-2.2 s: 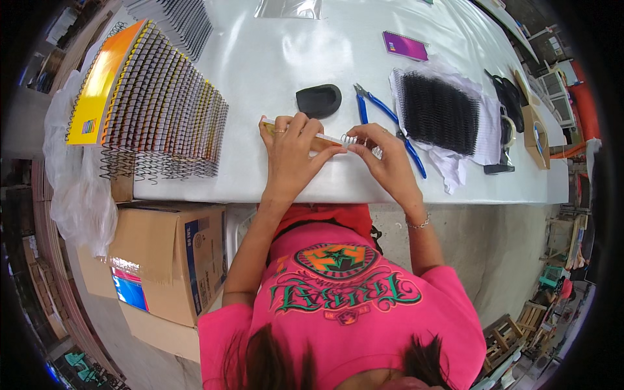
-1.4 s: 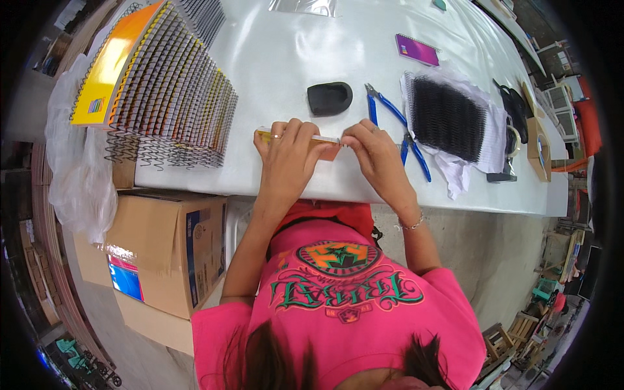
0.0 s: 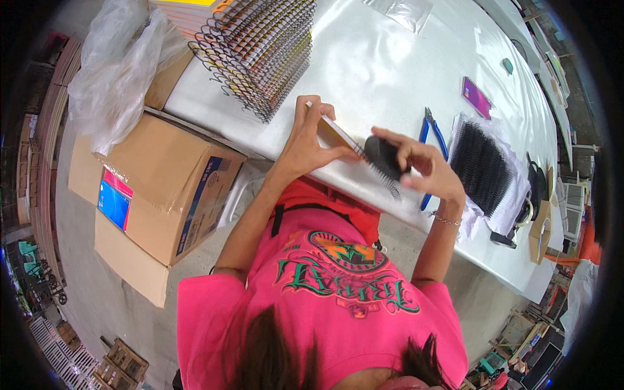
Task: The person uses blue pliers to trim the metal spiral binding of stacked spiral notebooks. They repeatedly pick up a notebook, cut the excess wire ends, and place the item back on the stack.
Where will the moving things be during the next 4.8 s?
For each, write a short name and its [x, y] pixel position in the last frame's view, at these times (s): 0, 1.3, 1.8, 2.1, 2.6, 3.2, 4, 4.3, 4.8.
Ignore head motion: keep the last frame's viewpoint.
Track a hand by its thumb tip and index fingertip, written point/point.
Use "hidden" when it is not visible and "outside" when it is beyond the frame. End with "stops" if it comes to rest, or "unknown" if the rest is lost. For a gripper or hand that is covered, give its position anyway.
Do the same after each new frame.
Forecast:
yellow-orange spiral notebook: [336, 136] [340, 142] [349, 144] [355, 142] [349, 135] [357, 146] stops
black rubber pad: [384, 157] [377, 137] [373, 141] [401, 129] [385, 144] [392, 131] [379, 134] [377, 129] [375, 126]
left hand: [351, 154]/[329, 111] [351, 162]/[336, 99] [348, 147]/[343, 105] [345, 135]/[341, 114] [343, 131]/[339, 115] [347, 133]/[342, 118] [346, 135]/[343, 118] [345, 137]/[348, 113] [345, 135]/[350, 112]
right hand: [398, 183]/[406, 172] [377, 156]/[385, 149] [379, 158]/[384, 153] [388, 163]/[401, 157] [382, 181]/[398, 168] [413, 130]/[408, 136] [381, 144]/[387, 140] [379, 139]/[387, 133] [383, 139]/[385, 135]

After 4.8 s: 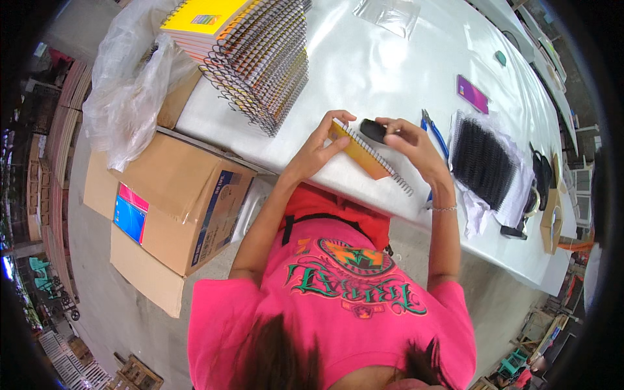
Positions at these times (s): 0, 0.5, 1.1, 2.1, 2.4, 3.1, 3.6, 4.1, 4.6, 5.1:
yellow-orange spiral notebook: [362, 153] [364, 150] [366, 150] [362, 141] [365, 140] [366, 139] [346, 145] outside outside outside
black rubber pad: [375, 131] [376, 129] [369, 129] [390, 119] [390, 119] [390, 119] [390, 119] [389, 122] [416, 113] [419, 115]
blue-handled cutting pliers: [430, 128] [430, 128] [430, 128] [422, 139] [354, 171] [344, 172] [412, 158] [442, 121] stops
left hand: [349, 142]/[352, 120] [348, 139]/[355, 119] [346, 136]/[356, 115] [343, 137]/[338, 128] [344, 140]/[341, 129] [338, 145]/[342, 129] [319, 150]/[317, 130] unknown
right hand: [385, 143]/[387, 139] [379, 139]/[384, 133] [375, 136]/[380, 131] [406, 161]/[432, 131] [348, 197]/[365, 155] [343, 195]/[350, 159] [407, 169]/[406, 139] [380, 141]/[392, 108] [401, 129]/[418, 105] [404, 130]/[421, 107]

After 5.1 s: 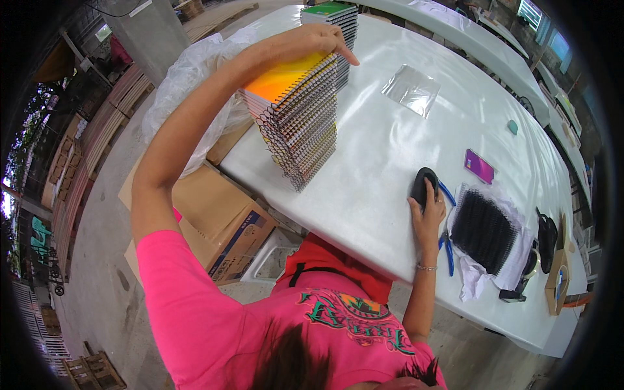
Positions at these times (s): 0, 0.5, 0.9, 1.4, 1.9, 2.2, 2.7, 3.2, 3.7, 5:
yellow-orange spiral notebook: [286, 75] [284, 80] [282, 78] [279, 79] [282, 74] [282, 74] [282, 74] [282, 74] [287, 74] [321, 67]
tall stack of yellow spiral notebooks: [299, 124] [299, 124] [299, 124] [299, 124] [299, 124] [299, 124] [296, 122] [297, 120] [299, 125] [326, 120]
left hand: [343, 49]/[352, 64] [351, 75]/[348, 72] [338, 78]/[338, 68] [343, 80]/[338, 65] [156, 93]/[179, 50] [226, 122]/[243, 107] [247, 122]/[250, 107] [248, 121]/[249, 108] [285, 184]/[270, 158] [303, 170]/[296, 154]
right hand: [411, 201]/[428, 180] [410, 201]/[427, 180] [410, 201]/[427, 180] [409, 201]/[426, 180] [388, 185]/[398, 162] [328, 152]/[325, 138] [306, 166]/[295, 139] [305, 167]/[295, 138] [338, 120]/[328, 117] [344, 122]/[340, 118]

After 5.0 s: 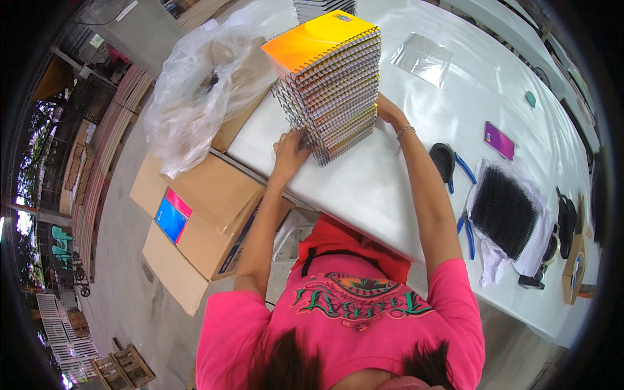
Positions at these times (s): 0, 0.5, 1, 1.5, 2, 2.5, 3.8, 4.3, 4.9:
yellow-orange spiral notebook: [320, 41] [354, 36] stops
blue-handled cutting pliers: [459, 169] [459, 169] [459, 169] [480, 146] [441, 134] [379, 116] [347, 107] [398, 109] [420, 209]
tall stack of yellow spiral notebooks: [331, 97] [350, 95] [351, 96] stops
left hand: [315, 149]/[306, 133] [326, 142]/[318, 126] [326, 140]/[318, 124] [323, 140]/[315, 121] [291, 87]/[287, 64] [312, 76]/[307, 63] [317, 78]/[314, 63] [291, 75]/[289, 60] [344, 114]/[333, 106]
right hand: [354, 96]/[350, 92] [437, 119]/[435, 104] [446, 190]/[462, 150] [467, 159]/[478, 140] [414, 143]/[421, 101] [372, 120]/[386, 82] [363, 106]/[382, 82] [342, 107]/[375, 81] [386, 191]/[408, 185]

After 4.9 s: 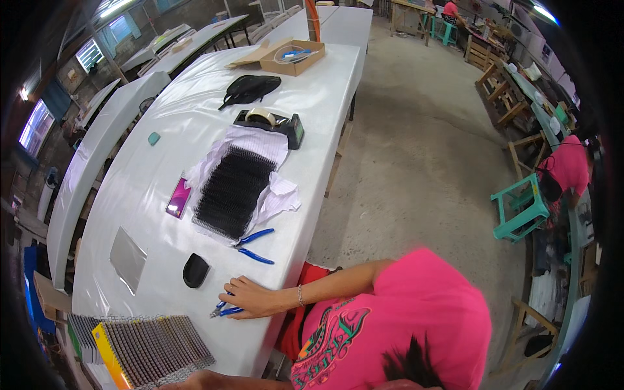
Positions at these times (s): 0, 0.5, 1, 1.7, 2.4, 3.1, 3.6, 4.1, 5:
blue-handled cutting pliers: [226, 309] [233, 312] [221, 319] [153, 351] [146, 358] [144, 361] [145, 361] [144, 363] [148, 360]
left hand: [156, 387]/outside [156, 362]/[151, 364] outside outside [145, 387]/[135, 382] [144, 386]/[134, 382] unknown
right hand: [231, 319]/[223, 300] [239, 320]/[228, 303] [228, 328]/[215, 311] [169, 356]/[139, 340] [158, 362]/[131, 348] [157, 366]/[131, 350] [157, 367]/[132, 349] [156, 369]/[137, 353] [159, 363]/[134, 350]

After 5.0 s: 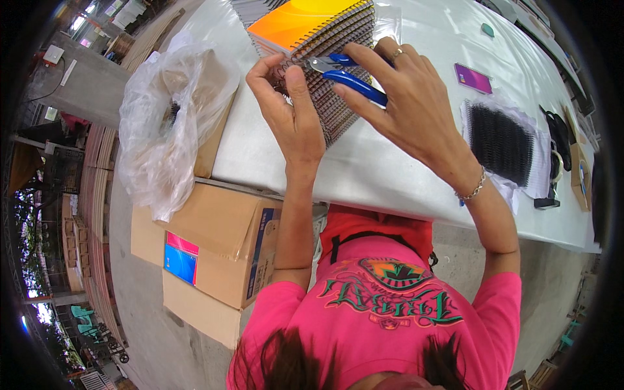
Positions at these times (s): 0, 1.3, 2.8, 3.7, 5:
blue-handled cutting pliers: [343, 72] [354, 80] [346, 85] [355, 90] [351, 99]
left hand: [289, 69]/[281, 58] [278, 78]/[276, 66] [301, 87]/[290, 80] [282, 90]/[280, 81] [292, 93]/[285, 82]
right hand: [344, 90]/[351, 49] [349, 99]/[362, 69] [342, 104]/[354, 69] [347, 107]/[359, 79] [343, 112]/[357, 88]

